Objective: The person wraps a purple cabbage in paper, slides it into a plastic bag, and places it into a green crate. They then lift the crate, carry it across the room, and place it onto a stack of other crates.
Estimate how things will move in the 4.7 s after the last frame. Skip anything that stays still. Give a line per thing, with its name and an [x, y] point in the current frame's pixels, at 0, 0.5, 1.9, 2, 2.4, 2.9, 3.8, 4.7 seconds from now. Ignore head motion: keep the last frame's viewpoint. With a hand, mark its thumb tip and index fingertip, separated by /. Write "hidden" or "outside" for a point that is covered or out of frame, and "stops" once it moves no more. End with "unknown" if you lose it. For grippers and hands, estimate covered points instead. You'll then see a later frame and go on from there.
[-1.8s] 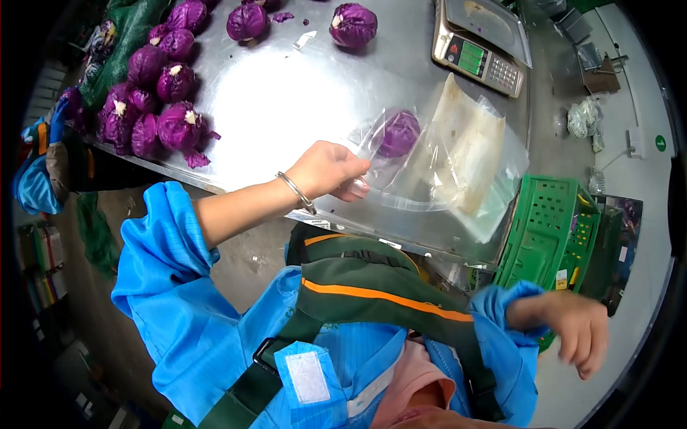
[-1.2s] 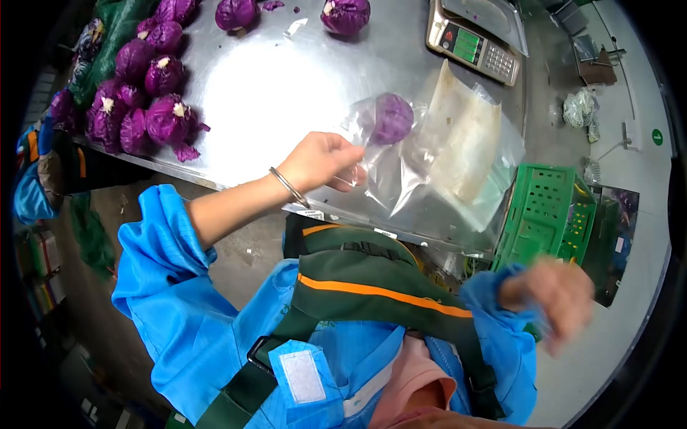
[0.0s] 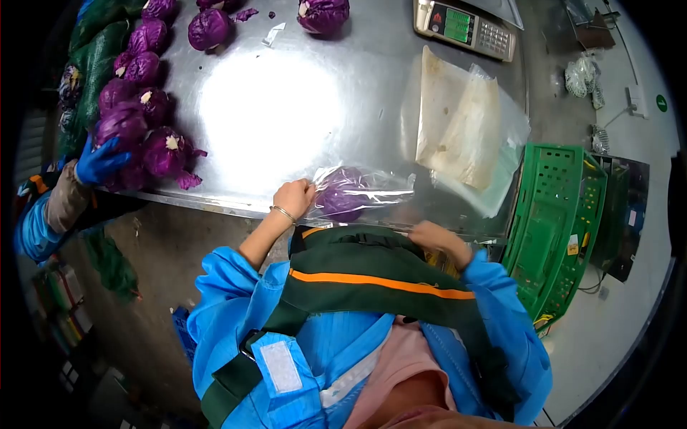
purple cabbage: [342, 194] [341, 199] [581, 188] stops
clear plastic bag: [360, 191] [344, 196] [580, 190] stops
stained translucent wrapping sheet: [459, 120] [459, 120] [459, 120] [459, 120] [386, 168] [406, 166] [521, 248] [478, 258]
purple cabbage: [323, 13] [323, 13] outside outside [408, 135] [412, 163] [503, 255] [463, 274]
clear plastic bag: hidden hidden hidden hidden hidden hidden [508, 151] [465, 158]
left hand: [313, 187]/[306, 191] [329, 211]/[327, 169] [348, 6]/outside [342, 3]/outside [397, 165]/[402, 104] [381, 152]/[374, 142] [493, 189]/[506, 176] [424, 183]/[436, 176]
right hand: [412, 245]/[415, 239] [344, 165]/[341, 157] [590, 201]/[587, 201] [503, 187]/[519, 175] [431, 154]/[428, 150] [430, 145]/[427, 143] [513, 251]/[501, 236] [477, 272]/[478, 256]

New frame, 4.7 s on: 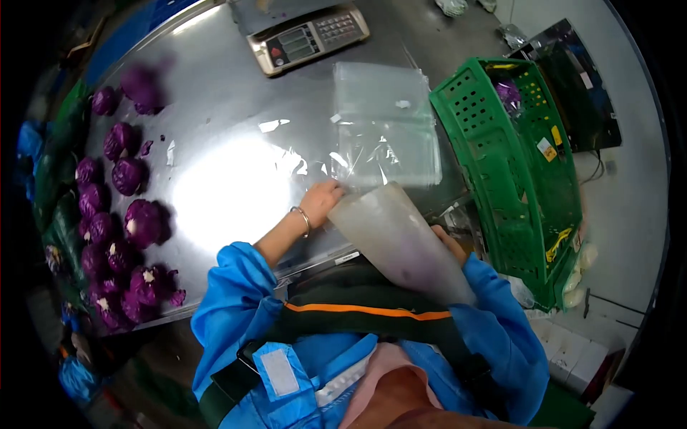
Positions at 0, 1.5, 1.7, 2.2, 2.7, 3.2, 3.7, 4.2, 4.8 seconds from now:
stained translucent wrapping sheet: [399, 245] [319, 202] [322, 199] [319, 197] [315, 195] [320, 187] [433, 54] [385, 138] [385, 138]
purple cabbage: [419, 261] [302, 202] [304, 202] [304, 199] [271, 173] [260, 167] [256, 199] [244, 215] [245, 204]
clear plastic bag: [360, 156] [285, 135] [289, 143] [290, 177] [265, 184] [262, 181] [269, 211] [258, 224] [263, 225]
left hand: [337, 202]/[344, 190] [273, 206]/[265, 197] [265, 192]/[268, 195] [277, 234]/[270, 217] [225, 188]/[227, 173] [220, 186]/[225, 180] [246, 244]/[233, 230] [239, 268]/[249, 277] [242, 251]/[217, 238]
right hand: [427, 252]/[420, 236] [334, 194]/[333, 192] [330, 189]/[333, 188] [340, 217]/[338, 211] [324, 168]/[323, 181] [296, 154]/[295, 127] [534, 186]/[526, 156] [245, 289]/[248, 279] [352, 198]/[348, 163]

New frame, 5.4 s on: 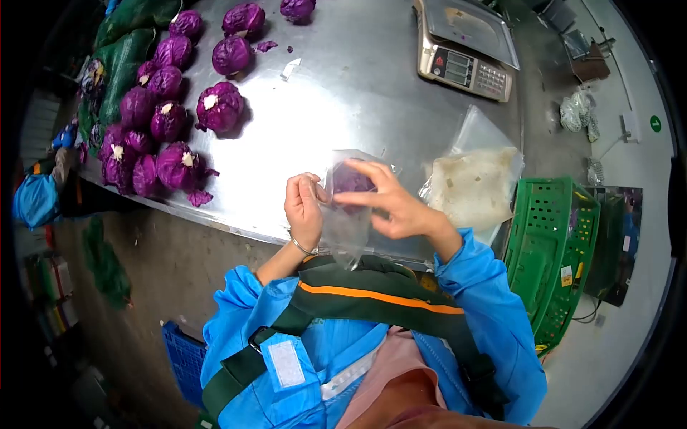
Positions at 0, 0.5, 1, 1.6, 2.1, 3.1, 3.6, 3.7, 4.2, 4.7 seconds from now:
stained translucent wrapping sheet: [472, 188] [472, 188] [472, 188] [472, 188] [472, 188] [472, 188] [371, 181] [368, 179] [373, 178] [376, 182]
purple cabbage: [350, 184] [330, 196] [323, 216] [335, 228] [589, 264] hidden hidden hidden hidden hidden
clear plastic bag: [350, 204] [329, 206] [328, 213] [336, 225] [591, 267] hidden hidden hidden hidden hidden
large purple cabbage: [220, 107] [220, 107] [220, 107] [220, 107] [220, 107] [220, 106] [242, 86] [254, 78] [272, 71] [270, 77]
left hand: [305, 180]/[315, 181] [265, 200]/[279, 201] [258, 197]/[273, 207] [320, 225]/[329, 198] [497, 182]/[515, 157] [230, 104]/[183, 98] [232, 99]/[198, 86] [250, 84]/[218, 63] [260, 68]/[250, 57] [220, 50]/[212, 49]
right hand: [369, 213]/[341, 198] [348, 208]/[334, 189] [377, 189]/[379, 199] [352, 230]/[358, 198] [597, 265]/[595, 245] [565, 200]/[561, 195] [408, 184]/[408, 171] [408, 184]/[407, 171] [410, 180]/[410, 169] [405, 187]/[403, 178]

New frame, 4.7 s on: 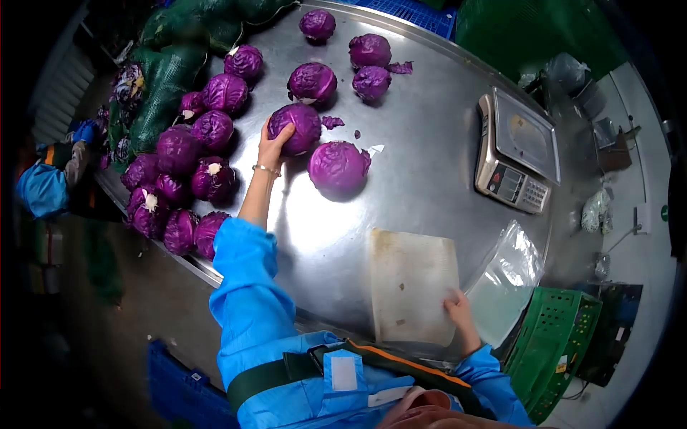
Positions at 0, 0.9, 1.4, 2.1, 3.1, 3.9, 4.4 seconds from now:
stained translucent wrapping sheet: [413, 285] [446, 313] [500, 386] [464, 344] [450, 315] [487, 345] [462, 354]
purple cabbage: [294, 129] [454, 310] [496, 391] [463, 328] [440, 298] [480, 298] [462, 296]
clear plastic bag: hidden hidden [510, 298] [502, 272] [478, 260] [491, 322] [467, 324]
left hand: [294, 128]/[279, 116] [456, 314]/[449, 285] [491, 313]/[494, 308] [479, 311]/[478, 310] [431, 287]/[424, 295] [487, 302]/[469, 308] [451, 324]/[446, 320]
right hand: [445, 301]/[444, 291] [474, 318]/[469, 301] [514, 387]/[501, 379] [480, 332]/[492, 322] [473, 320]/[471, 312] [521, 325]/[508, 334] [508, 381]/[503, 376]

